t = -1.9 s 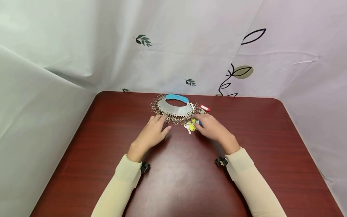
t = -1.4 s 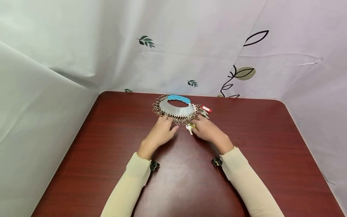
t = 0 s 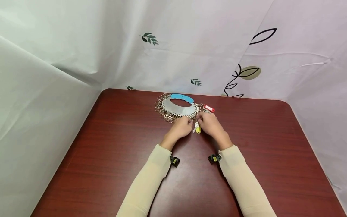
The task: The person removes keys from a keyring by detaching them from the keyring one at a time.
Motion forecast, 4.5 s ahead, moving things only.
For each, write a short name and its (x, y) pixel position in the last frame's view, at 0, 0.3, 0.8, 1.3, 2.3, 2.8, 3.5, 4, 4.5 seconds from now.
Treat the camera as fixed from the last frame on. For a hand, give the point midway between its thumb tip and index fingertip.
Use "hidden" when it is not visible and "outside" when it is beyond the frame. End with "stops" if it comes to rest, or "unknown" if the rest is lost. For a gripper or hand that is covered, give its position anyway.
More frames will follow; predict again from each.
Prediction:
silver key with yellow tag: (197, 128) (197, 128) (195, 126) (192, 126) stops
left hand: (188, 126) (189, 126) (193, 122) (190, 119) stops

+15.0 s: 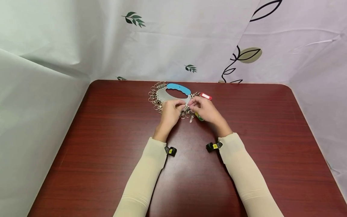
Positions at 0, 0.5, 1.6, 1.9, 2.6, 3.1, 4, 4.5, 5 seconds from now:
silver key with yellow tag: (184, 110) (184, 109) (185, 111) (184, 112) (183, 117) (187, 116) (217, 100) (239, 93) (250, 89)
left hand: (184, 104) (184, 103) (184, 105) (184, 105) (184, 112) (186, 111) (180, 107) (166, 113) (157, 117)
right hand: (187, 107) (186, 107) (187, 107) (187, 107) (188, 106) (187, 107) (217, 93) (241, 85) (253, 82)

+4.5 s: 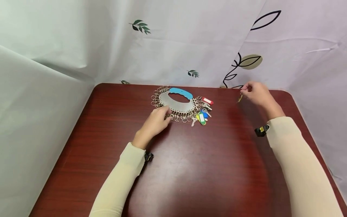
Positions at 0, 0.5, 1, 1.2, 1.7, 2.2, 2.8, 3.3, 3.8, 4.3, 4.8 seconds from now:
silver key with yellow tag: (240, 98) (251, 95) (239, 101) (239, 101) (237, 99) stops
left hand: (169, 116) (160, 120) (160, 122) (160, 123) (160, 122) (167, 114) (176, 119) (182, 123) (189, 125) (193, 119) (193, 114)
right hand: (242, 91) (253, 87) (242, 91) (237, 92) (229, 92) (203, 105) (197, 119) (198, 123) (198, 118) (197, 116) (196, 111)

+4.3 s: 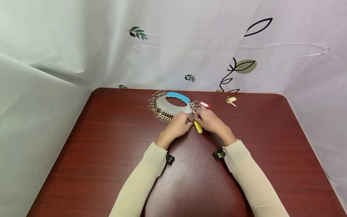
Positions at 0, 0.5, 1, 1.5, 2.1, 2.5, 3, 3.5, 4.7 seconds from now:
silver key with yellow tag: (197, 127) (195, 123) (190, 124) (193, 125) (189, 122) (191, 121) (193, 124) (194, 122) (197, 120)
left hand: (190, 123) (190, 118) (188, 116) (187, 116) (184, 113) (186, 114) (188, 114) stops
right hand: (194, 120) (193, 115) (191, 116) (190, 117) (188, 117) (188, 116) (190, 116) stops

